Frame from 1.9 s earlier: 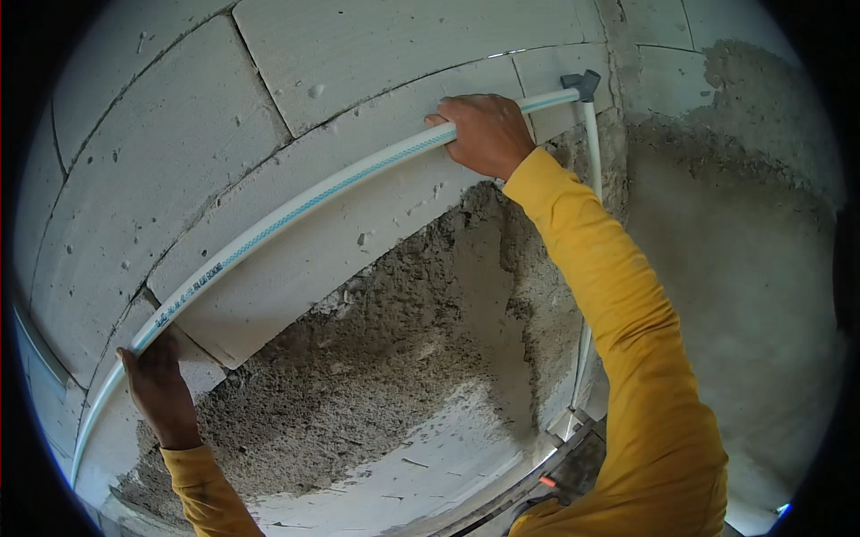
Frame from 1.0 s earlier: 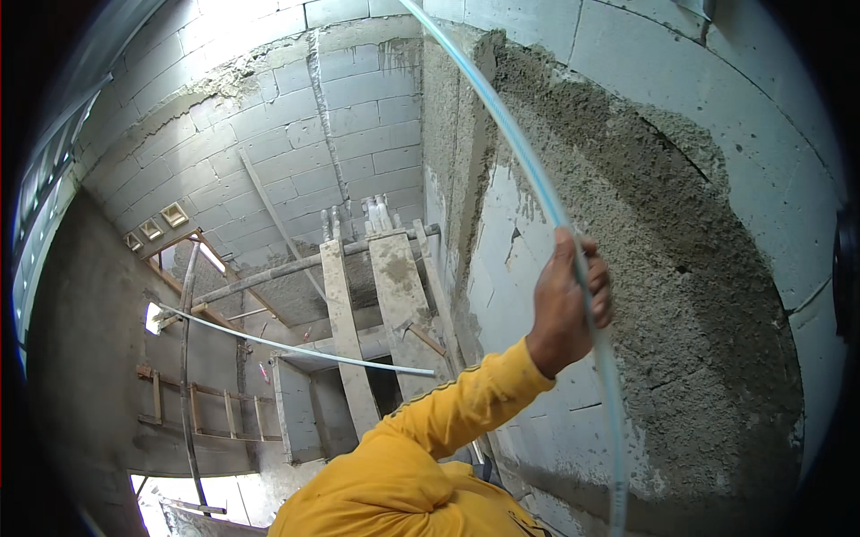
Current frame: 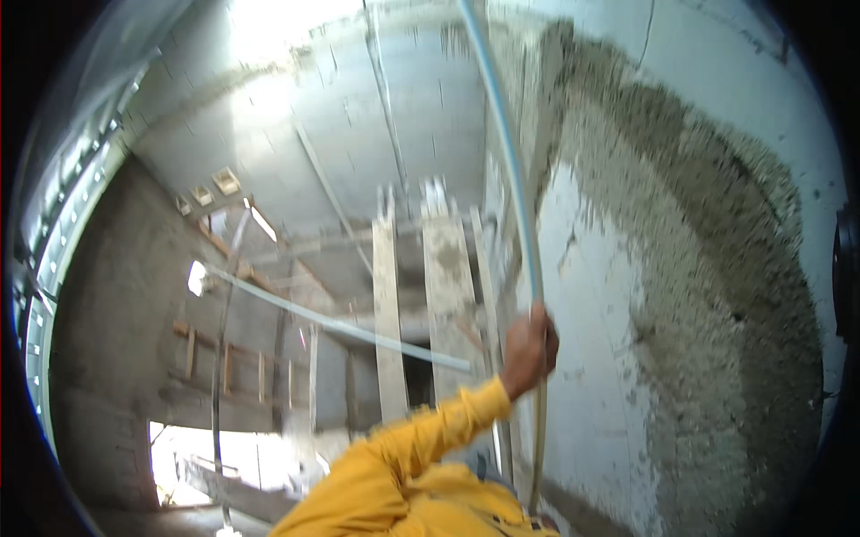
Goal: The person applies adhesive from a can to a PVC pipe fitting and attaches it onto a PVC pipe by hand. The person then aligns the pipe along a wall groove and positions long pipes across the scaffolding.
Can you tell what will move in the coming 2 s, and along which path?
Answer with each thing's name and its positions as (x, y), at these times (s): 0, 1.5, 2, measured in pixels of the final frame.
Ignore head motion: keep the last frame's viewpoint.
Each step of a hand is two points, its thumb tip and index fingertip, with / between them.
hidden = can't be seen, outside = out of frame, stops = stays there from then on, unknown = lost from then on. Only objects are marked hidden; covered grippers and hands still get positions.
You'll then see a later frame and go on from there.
white PVC pipe with grey elbow fitting: (537, 306) (324, 369) (293, 369)
left hand: (541, 313)/(544, 331) (288, 333)/(306, 342) (252, 328)/(266, 331)
right hand: (521, 494)/(532, 492) (496, 503)/(497, 492) (487, 503)/(494, 499)

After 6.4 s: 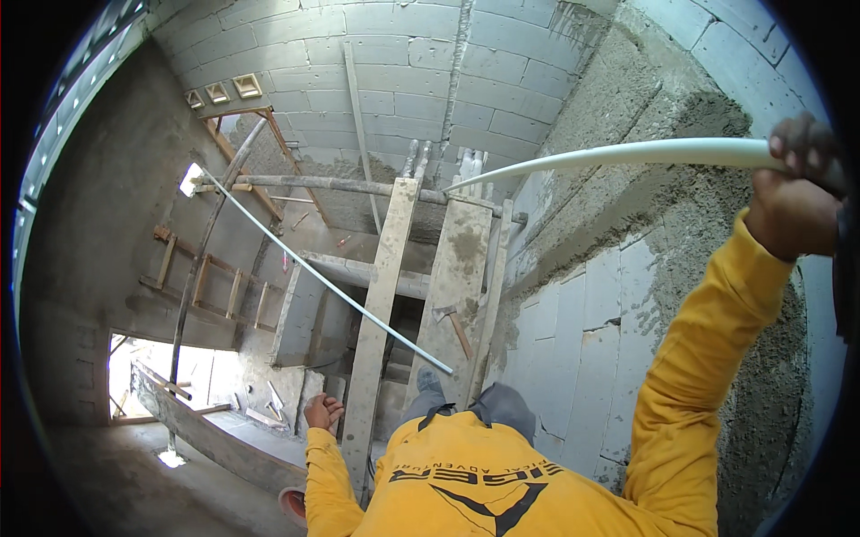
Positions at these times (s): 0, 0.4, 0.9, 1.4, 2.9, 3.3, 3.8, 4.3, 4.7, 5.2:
white PVC pipe with grey elbow fitting: (605, 154) (578, 99) (527, 53) (515, 24) outside outside outside outside outside outside
left hand: (320, 396)/(326, 398) (332, 431)/(340, 433) (343, 385)/(350, 387) (365, 256)/(370, 263) outside outside outside outside stops

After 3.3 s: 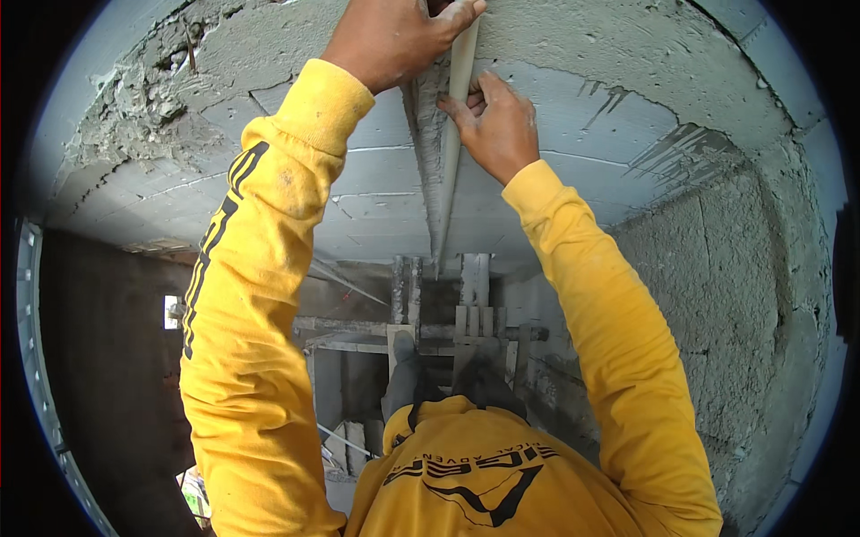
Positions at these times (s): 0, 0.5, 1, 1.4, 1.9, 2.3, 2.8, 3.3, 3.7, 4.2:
white PVC pipe with grey elbow fitting: (453, 134) (456, 85) (459, 56) (450, 97) (439, 116) (444, 97) (456, 50) (455, 47) (448, 35) (459, 36)
left hand: outside (477, 18)/(446, 17) outside outside outside outside outside outside outside outside
right hand: (448, 104)/(474, 100) (449, 108)/(473, 101) (450, 86)/(471, 82) (455, 69)/(474, 70) (452, 78)/(474, 76) (453, 77)/(476, 73) (448, 90)/(470, 82) (448, 86)/(470, 78) stops

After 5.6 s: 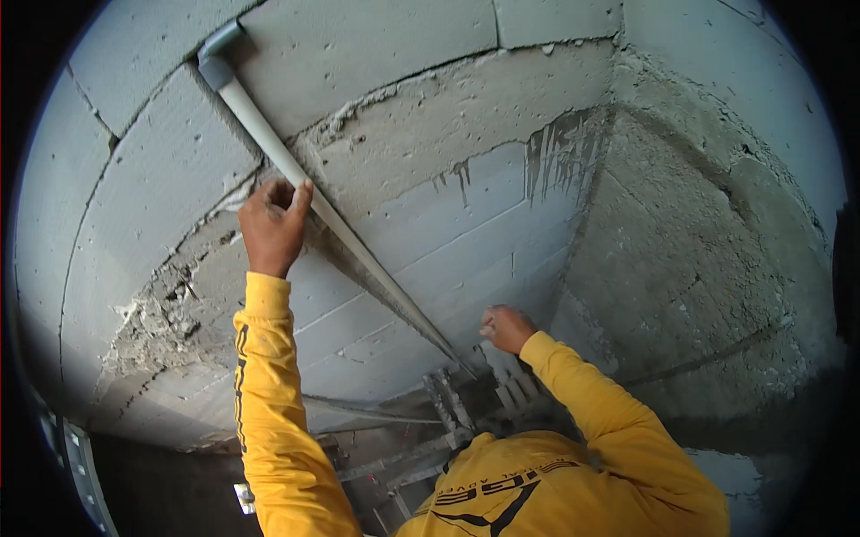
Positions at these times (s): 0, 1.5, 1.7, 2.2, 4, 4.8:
white PVC pipe with grey elbow fitting: (339, 228) (337, 231) (332, 229) (346, 234) (351, 264) (350, 277)
left hand: (306, 183)/(291, 197) (308, 191)/(294, 208) (303, 190)/(293, 202) (316, 181)/(306, 191) (311, 177)/(295, 193) (322, 176)/(308, 182)
right hand: (484, 334)/(490, 329) (604, 432)/(609, 426) (593, 412)/(597, 410) (603, 439)/(608, 434) (611, 418)/(605, 418) (606, 418)/(609, 415)

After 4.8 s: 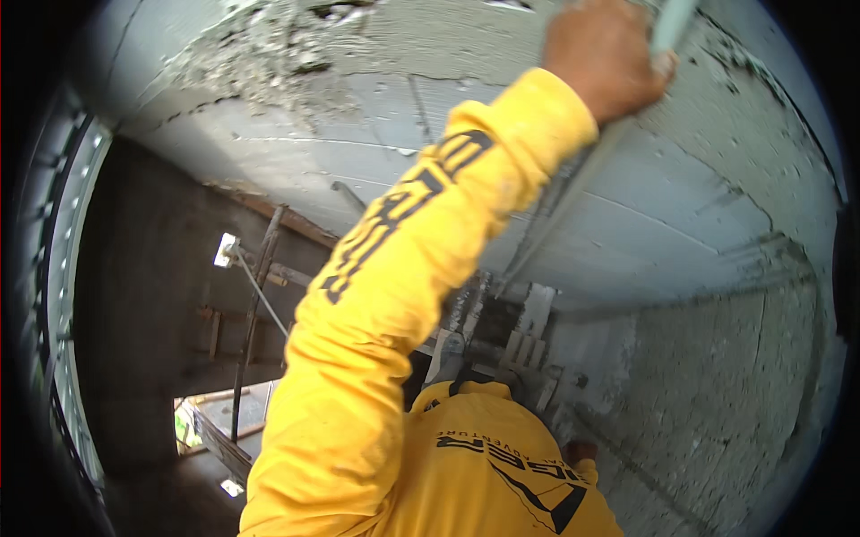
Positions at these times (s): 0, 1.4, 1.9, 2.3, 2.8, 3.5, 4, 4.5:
white PVC pipe with grey elbow fitting: (591, 164) (586, 211) (537, 254) (530, 272) (524, 299) (595, 290) (582, 298) (565, 365)
left hand: (666, 55)/(638, 40) (634, 159)/(612, 140) (552, 249)/(540, 240) (535, 270)/(528, 260) (528, 298)/(516, 289) (596, 265)/(605, 260) (605, 286)/(602, 275) (590, 387)/(588, 377)
right hand: (570, 450)/(574, 450) (561, 478)/(566, 476) (543, 485)/(544, 482) (564, 485)/(561, 481) (565, 484)/(565, 481) (536, 472)/(543, 468) (590, 443)/(588, 442) (620, 417)/(621, 414)

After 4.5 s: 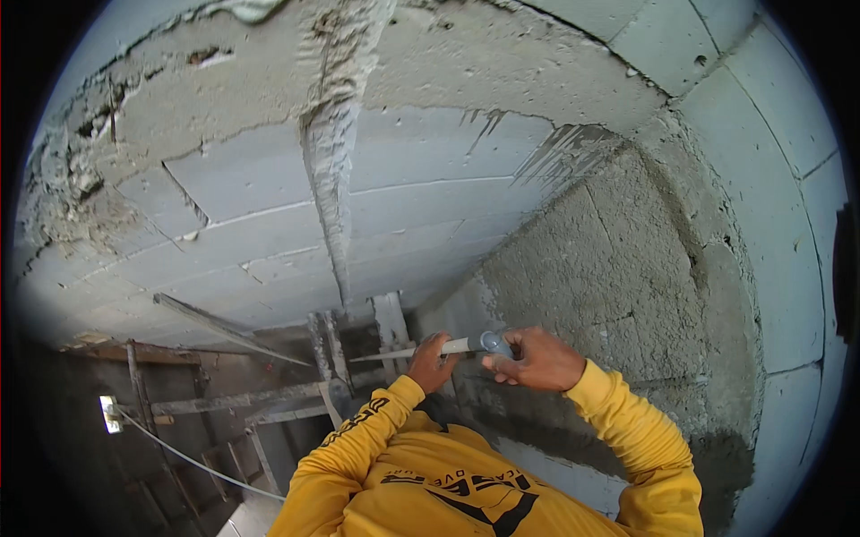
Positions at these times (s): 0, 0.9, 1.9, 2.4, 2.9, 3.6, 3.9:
white PVC pipe with grey elbow fitting: (419, 350) (431, 360) (403, 371) (389, 367) (389, 368) (390, 354) (382, 366)
left hand: (458, 354)/(450, 347) (481, 362)/(485, 354) (397, 502)/(393, 508) (458, 489)/(463, 488) (478, 493)/(482, 490) (481, 514)/(483, 511) (499, 519)/(501, 516)
right hand: (493, 361)/(495, 357) (497, 372)/(500, 376) (448, 352)/(457, 340) (404, 328)/(414, 311) (393, 334)/(403, 310) (391, 324)/(404, 297) (380, 326)/(395, 297)

